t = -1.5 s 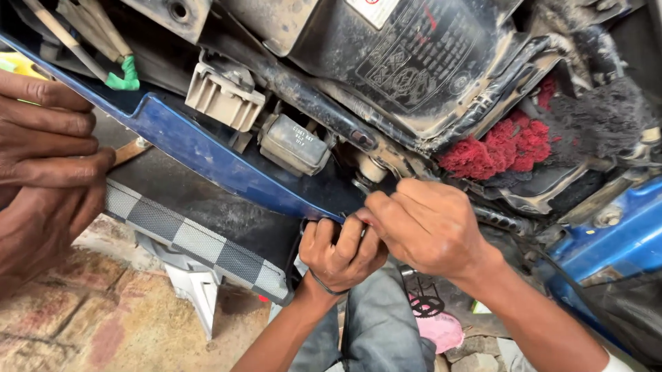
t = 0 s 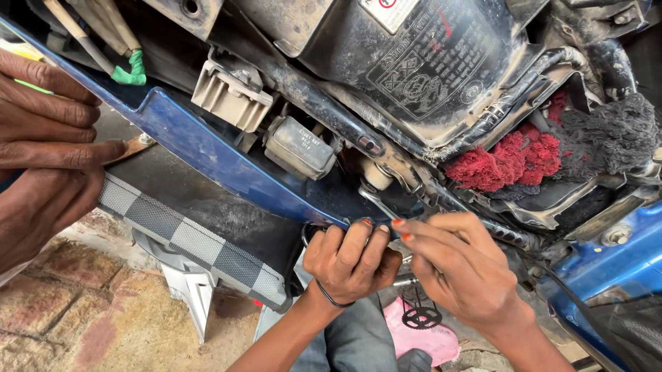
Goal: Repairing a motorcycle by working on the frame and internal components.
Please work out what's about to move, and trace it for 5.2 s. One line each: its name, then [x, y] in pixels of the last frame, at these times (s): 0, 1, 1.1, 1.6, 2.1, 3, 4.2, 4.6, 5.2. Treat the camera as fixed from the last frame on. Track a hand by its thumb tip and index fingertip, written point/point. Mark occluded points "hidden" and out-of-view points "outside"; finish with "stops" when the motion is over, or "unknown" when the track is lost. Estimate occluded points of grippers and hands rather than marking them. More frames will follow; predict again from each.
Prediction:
silver combination wrench: [391, 214] [399, 210] [396, 209] [396, 213] [457, 229] [400, 241] [387, 229] [397, 234] [378, 233]
left hand: [382, 239]/[383, 223] [391, 230]/[386, 222] [393, 231]/[387, 220] [383, 228]/[386, 217] [377, 237]/[383, 228] [374, 291]/[332, 269] [358, 270]/[317, 258] [357, 274]/[320, 262] [354, 289]/[314, 278]
right hand: [411, 241]/[412, 229] [412, 224]/[424, 225] [419, 226]/[428, 227] [424, 229]/[433, 231] [502, 250]/[506, 250] [397, 239]/[389, 240] [405, 216]/[394, 230] [409, 222]/[400, 234] [400, 217]/[391, 235]

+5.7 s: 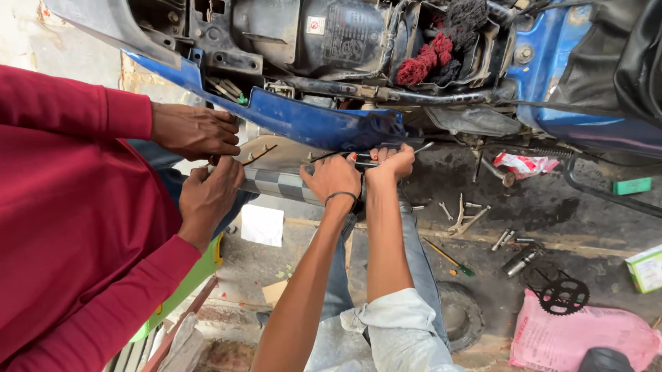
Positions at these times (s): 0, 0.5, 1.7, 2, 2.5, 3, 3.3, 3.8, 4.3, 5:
silver combination wrench: [408, 154] [428, 159] hidden hidden hidden hidden hidden [435, 152] [451, 137] [387, 95]
left hand: [350, 154]/[343, 169] [355, 161]/[345, 153] [330, 154]/[338, 153] [311, 160]/[334, 163] [169, 172]/[183, 161] [197, 207]/[225, 194] [268, 193]/[283, 187] [362, 178]/[328, 171] [392, 141]/[372, 118] [380, 124]/[373, 117]
right hand: [406, 143]/[400, 156] [424, 149]/[414, 155] [390, 163]/[370, 164] [378, 155]/[379, 164] [384, 170]/[388, 179] [383, 165]/[387, 176] [384, 168]/[387, 178] [430, 162]/[425, 167] [447, 140]/[450, 139] [393, 100]/[392, 91]

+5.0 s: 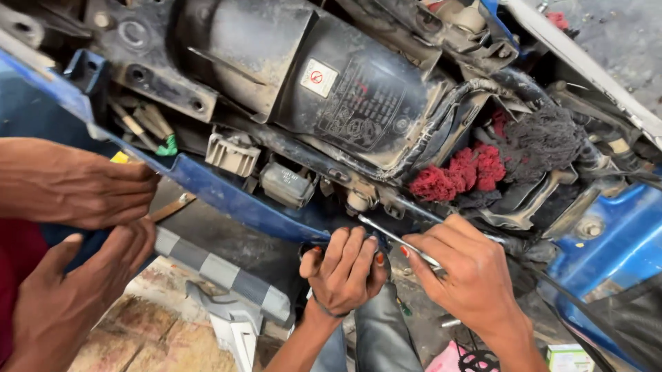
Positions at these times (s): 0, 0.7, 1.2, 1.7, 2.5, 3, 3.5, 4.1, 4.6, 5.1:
silver combination wrench: [400, 242] [376, 213] [402, 226] [361, 209] [360, 209] [360, 204] [351, 203] [352, 203] [357, 209] [364, 209]
left hand: [377, 252]/[368, 238] [369, 253]/[366, 229] [364, 248]/[366, 225] [358, 243]/[366, 223] [359, 239]/[363, 232] [357, 240]/[357, 235] [346, 238]/[337, 261] [359, 234]/[338, 259] [359, 249]/[343, 269] [360, 249]/[353, 258]
right hand: [408, 253]/[409, 240] [401, 231]/[401, 215] [411, 251]/[420, 235] [389, 252]/[378, 216] [374, 256]/[366, 235] [355, 228]/[365, 218] [357, 236]/[375, 245] [369, 233]/[382, 252] [377, 251]/[388, 260] [394, 249]/[402, 254]

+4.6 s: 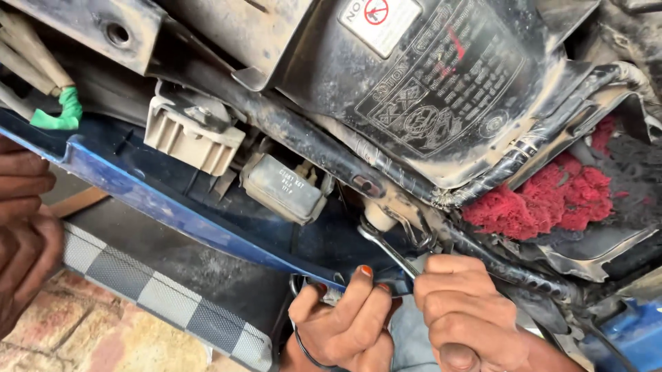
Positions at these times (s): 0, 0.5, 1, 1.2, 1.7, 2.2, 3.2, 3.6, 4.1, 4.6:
silver combination wrench: [399, 259] [406, 254] [426, 267] [434, 270] [493, 286] [538, 289] [422, 259] [416, 253] [389, 240] [387, 232]
left hand: [392, 302]/[373, 337] [391, 298]/[382, 312] [385, 297]/[373, 305] [410, 306]/[413, 311] [402, 284]/[398, 277] [398, 277]/[406, 273] [406, 282]/[404, 263] [404, 281]/[405, 266] [404, 280]/[400, 258] [404, 278]/[397, 251]
right hand: [454, 358]/[447, 338] [471, 340]/[460, 320] [462, 362]/[486, 354] [510, 371]/[488, 335] [503, 328]/[522, 324] [625, 352]/[608, 330] [470, 315]/[478, 309] [457, 304]/[469, 300] [407, 282]/[415, 263] [409, 278]/[418, 276]

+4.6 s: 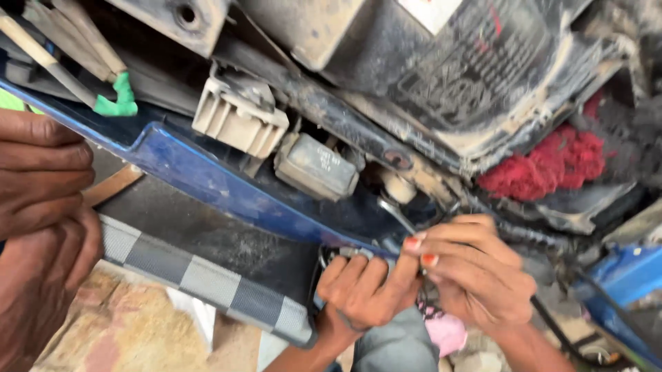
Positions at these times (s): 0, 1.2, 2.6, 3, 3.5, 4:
silver combination wrench: [408, 226] [410, 239] hidden [492, 263] [529, 286] [463, 240]
left hand: [417, 265]/[412, 242] [380, 263]/[375, 275] [387, 290]/[377, 292] [434, 287]/[429, 276] [437, 292]/[426, 269] [442, 302]/[439, 258]
right hand: [429, 262]/[435, 261] [437, 320]/[452, 295] unknown

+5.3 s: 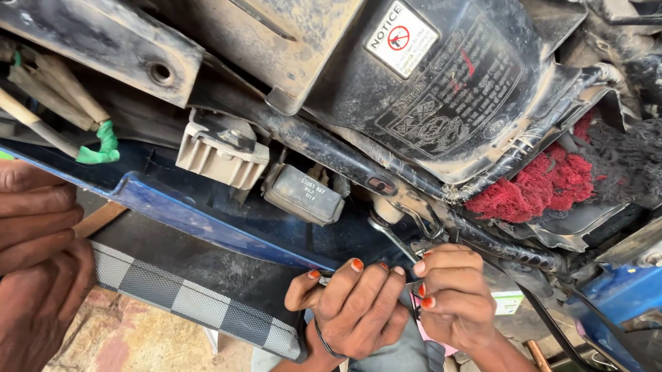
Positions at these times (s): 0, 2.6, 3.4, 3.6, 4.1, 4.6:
silver combination wrench: [405, 250] [401, 272] [411, 302] hidden hidden hidden
left hand: [399, 297]/[399, 273] [389, 298]/[384, 292] outside [418, 371]/[394, 364] [424, 349]/[375, 335] outside
right hand: [419, 290]/[433, 296] [464, 355]/[483, 330] [424, 294]/[416, 281] [404, 275]/[379, 262] [428, 272]/[406, 285] [417, 270]/[397, 251]

